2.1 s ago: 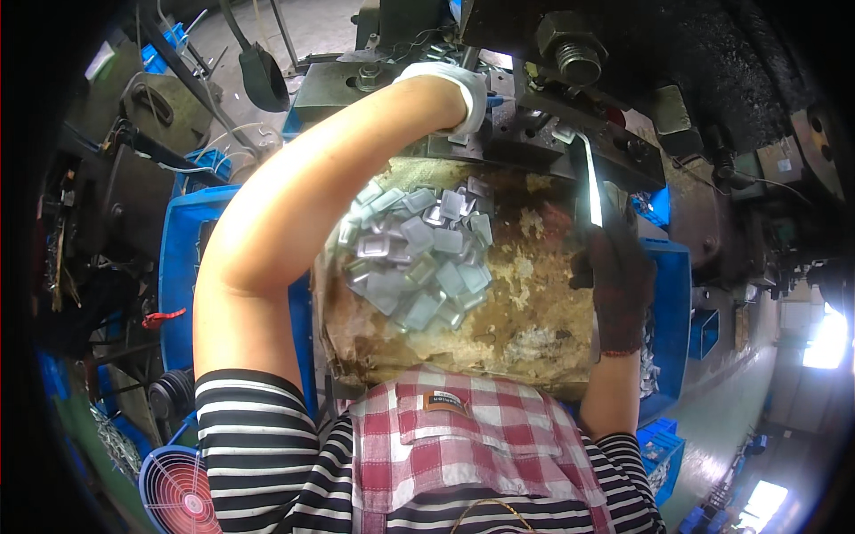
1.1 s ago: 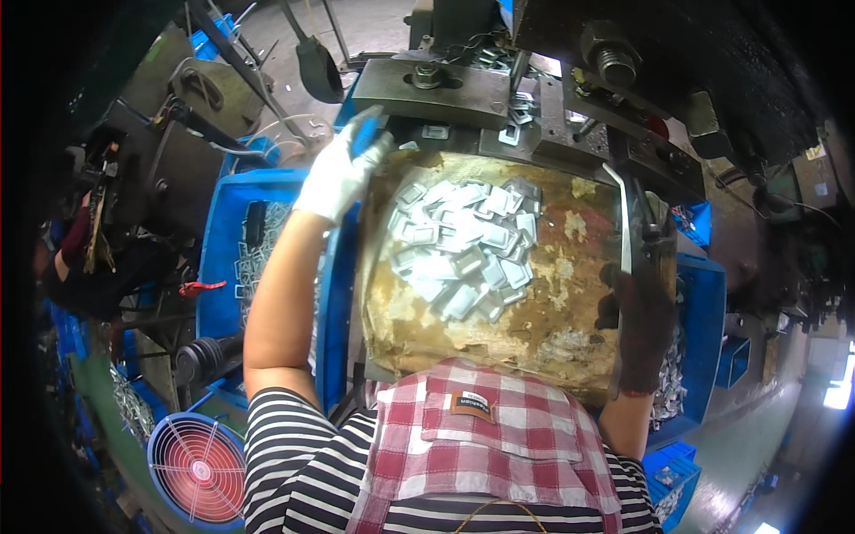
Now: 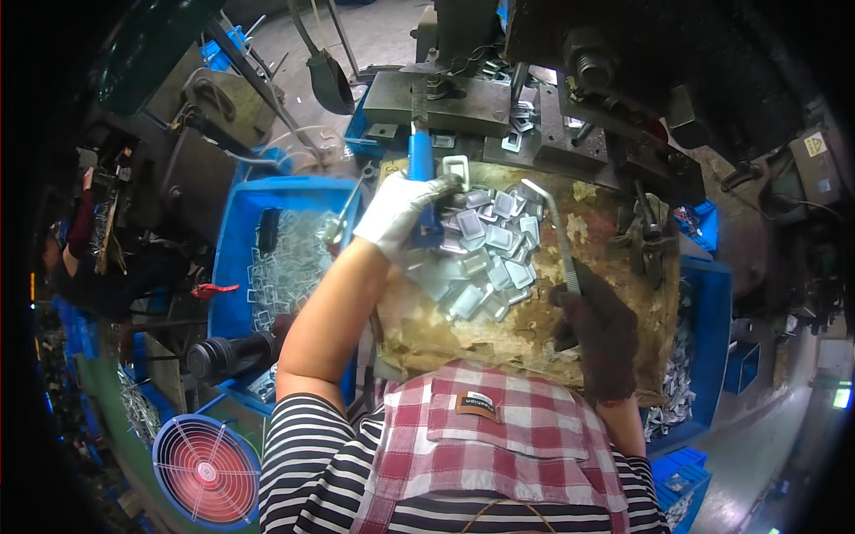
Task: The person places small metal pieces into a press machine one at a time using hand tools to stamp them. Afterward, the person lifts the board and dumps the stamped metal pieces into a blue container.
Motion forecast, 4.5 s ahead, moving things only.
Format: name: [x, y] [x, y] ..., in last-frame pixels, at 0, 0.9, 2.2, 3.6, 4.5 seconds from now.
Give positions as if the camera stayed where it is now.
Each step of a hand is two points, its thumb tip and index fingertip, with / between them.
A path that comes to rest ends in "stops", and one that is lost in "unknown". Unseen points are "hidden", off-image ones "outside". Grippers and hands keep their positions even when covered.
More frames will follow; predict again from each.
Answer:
blue-handled pick tool: [419, 144] [498, 165] [440, 137] [494, 120] [456, 144]
long bent metal tweezers: [565, 254] [548, 273] [614, 221] [618, 248] [622, 214]
small rectangular metal piece: hidden hidden [467, 170] [592, 162] hidden
left hand: [455, 180]/[451, 178] [484, 206]/[498, 188] [463, 175]/[456, 158] [473, 146]/[469, 121] [463, 173]/[458, 158]
right hand: [566, 297]/[567, 265] [554, 311]/[554, 276] [605, 254]/[612, 222] [610, 276]/[611, 257] [607, 227]/[620, 199]

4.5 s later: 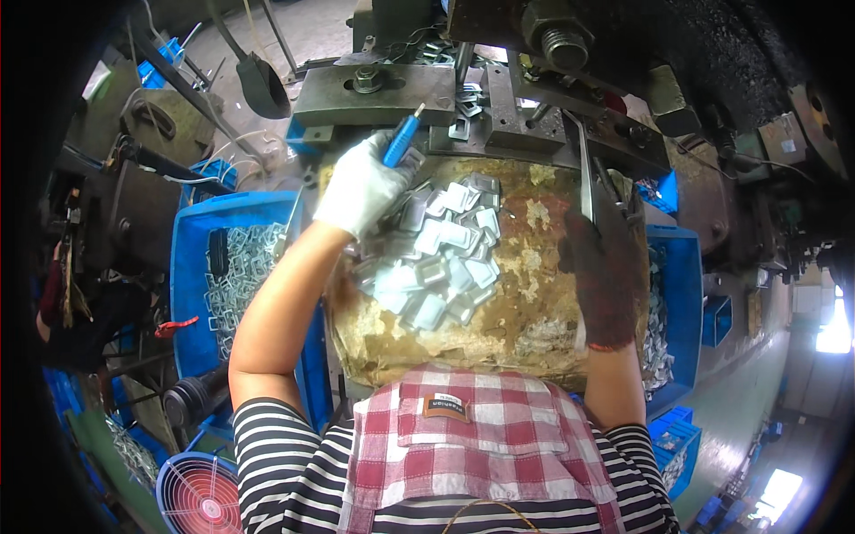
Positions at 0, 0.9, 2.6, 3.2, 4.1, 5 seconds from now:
blue-handled pick tool: [403, 138] [387, 137] [404, 142] [473, 105] [401, 129] [425, 151]
long bent metal tweezers: [588, 198] [541, 232] [508, 246] [587, 222] [575, 206] [500, 265]
small rectangular metal piece: [412, 162] [491, 158] hidden hidden hidden hidden
small rectangular metal piece: hidden hidden [439, 172] [552, 144] hidden hidden
small rectangular metal piece: hidden hidden hidden hidden [431, 164] [531, 147]
left hand: [413, 167]/[406, 152] [401, 154]/[387, 149] [440, 174]/[431, 172] [439, 126]/[423, 127] [436, 161]/[420, 158] [428, 194]/[428, 172]
right hand: [573, 213]/[584, 182] [539, 272]/[544, 238] [514, 291]/[511, 251] [578, 255]/[580, 225] [569, 232]/[573, 201] [506, 304]/[504, 262]

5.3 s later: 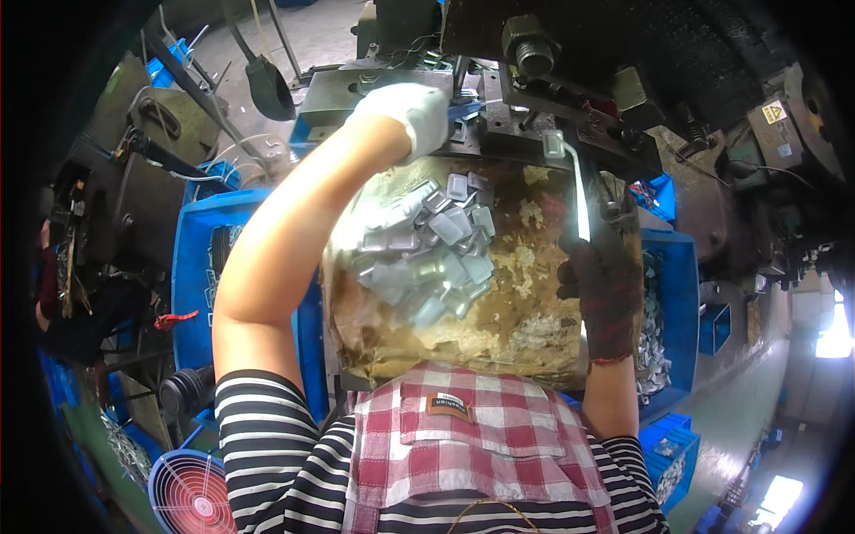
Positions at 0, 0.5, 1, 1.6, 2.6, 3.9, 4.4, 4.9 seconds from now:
blue-handled pick tool: [466, 109] [409, 162] [395, 136] [411, 143] [435, 174] [401, 146] [486, 107] [414, 167]
long bent metal tweezers: [583, 214] [548, 173] [534, 228] [507, 245] [560, 174] [485, 259] [579, 202] [553, 172]
small rectangular metal piece: hidden hidden hidden hidden hidden [427, 190] [552, 127] hidden
left hand: [425, 123]/[418, 126] [396, 189]/[387, 178] [422, 168]/[405, 170] [447, 175]/[433, 179] [421, 206]/[414, 184] [424, 186]/[425, 168] [454, 126]/[435, 125] [411, 201]/[388, 180]
right hand: [574, 240]/[577, 217] [537, 183]/[541, 157] [536, 271]/[535, 239] [511, 288]/[510, 248] [553, 181]/[550, 160] [499, 299]/[495, 260] [574, 227]/[573, 201] [541, 183]/[549, 154]

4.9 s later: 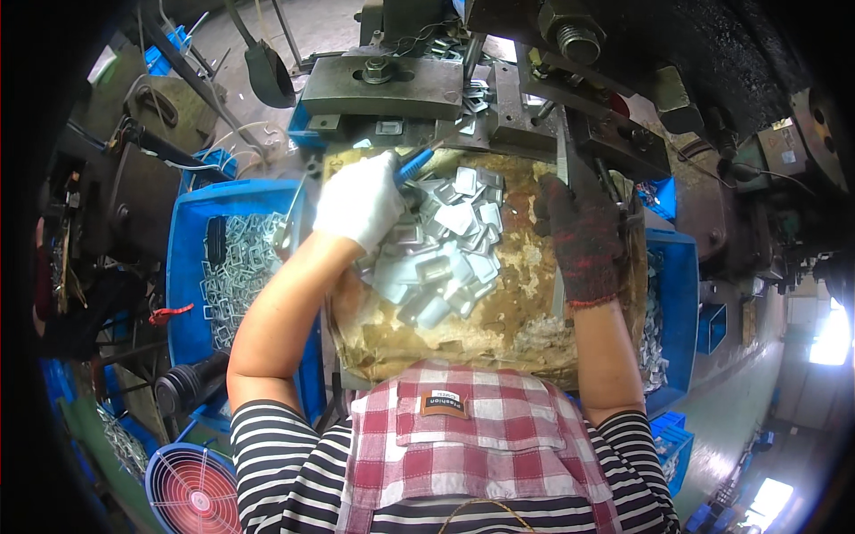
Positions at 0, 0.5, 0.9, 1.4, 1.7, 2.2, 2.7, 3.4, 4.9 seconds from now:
blue-handled pick tool: [418, 160] [398, 129] [396, 138] [488, 103] [462, 110] [407, 136] [411, 137] [458, 116] [386, 123]
long bent metal tweezers: [562, 171] [507, 236] [517, 234] [592, 216] [578, 181] [592, 182] [510, 244] [579, 227] [510, 236]
small rectangular metal piece: hidden [433, 166] [461, 162] [559, 139] hidden hidden hidden hidden hidden
small rectangular metal piece: hidden hidden hidden hidden hidden [432, 162] [447, 163] [543, 157] hidden
left hand: [415, 194]/[391, 173] [428, 172]/[407, 160] [416, 160]/[399, 165] [461, 124]/[440, 117] [454, 128]/[440, 132] [429, 157]/[414, 156] [448, 170]/[434, 164] [437, 138]/[420, 138] [417, 150]/[406, 147]
right hand: [550, 181]/[558, 152] [512, 284]/[515, 241] [515, 280]/[516, 241] [585, 248]/[589, 218] [571, 202]/[575, 175] [581, 192]/[589, 170] [512, 288]/[512, 249] [571, 262]/[573, 232] [514, 280]/[516, 241]

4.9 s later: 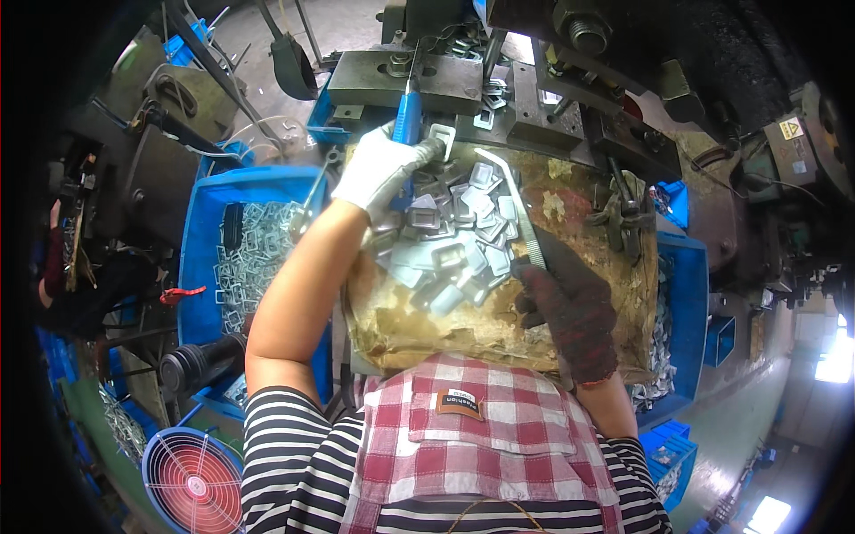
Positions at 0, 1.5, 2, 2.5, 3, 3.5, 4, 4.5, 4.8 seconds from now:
blue-handled pick tool: [409, 113] [466, 152] [441, 141] [398, 121] [415, 129] [441, 129] [481, 65] [442, 134] [413, 116]
long bent metal tweezers: [526, 227] [583, 166] [582, 226] [510, 230] [515, 231] [542, 220] [599, 179] [609, 167] [599, 207]
small rectangular metal piece: hidden hidden hidden [440, 151] [454, 156] [493, 147] hidden hidden hidden
left hand: [438, 141]/[427, 138] [450, 174]/[438, 160] [431, 167]/[418, 155] [431, 149]/[420, 143] [452, 165]/[436, 150] [460, 162]/[445, 154] [464, 94]/[448, 96] [434, 160]/[425, 153] [446, 148]/[428, 141]
right hand: [528, 270]/[531, 233] [572, 181]/[574, 157] [577, 257]/[577, 228] [516, 267]/[513, 232] [518, 271]/[517, 234] [534, 265]/[540, 228] [593, 196]/[593, 172] [596, 179]/[601, 152] [592, 236]/[596, 211]

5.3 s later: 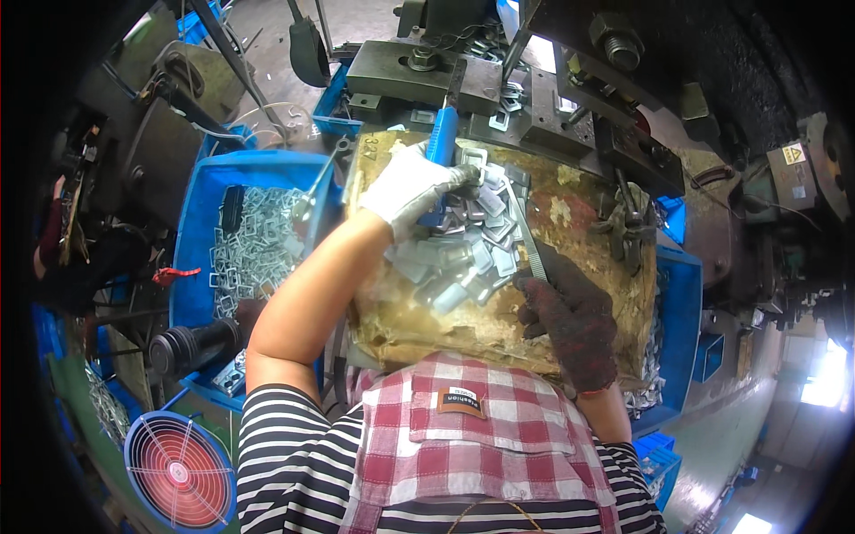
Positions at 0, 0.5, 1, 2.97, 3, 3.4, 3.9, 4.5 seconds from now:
blue-handled pick tool: [444, 132] [429, 163] [529, 100] [493, 103] [506, 102] [467, 102] [447, 175] [413, 107]
long bent metal tweezers: [530, 246] [492, 267] [610, 199] [598, 231] [606, 227] [593, 181] [604, 194] [580, 224]
small rectangular metal piece: [472, 164] [537, 144] [598, 129] hidden hidden hidden hidden hidden
left hand: [474, 175]/[447, 166] [422, 207]/[435, 182] [499, 109]/[484, 108] [477, 124]/[456, 117] [482, 120]/[464, 112] [447, 123]/[432, 118] [410, 185]/[412, 179] [444, 135]/[433, 132]
right hand: [532, 284]/[531, 249] [502, 312]/[501, 272] [602, 217]/[604, 197] [579, 263]/[580, 239] [591, 257]/[592, 235] [581, 189]/[586, 162] [594, 206]/[601, 179] [574, 259]/[577, 234]

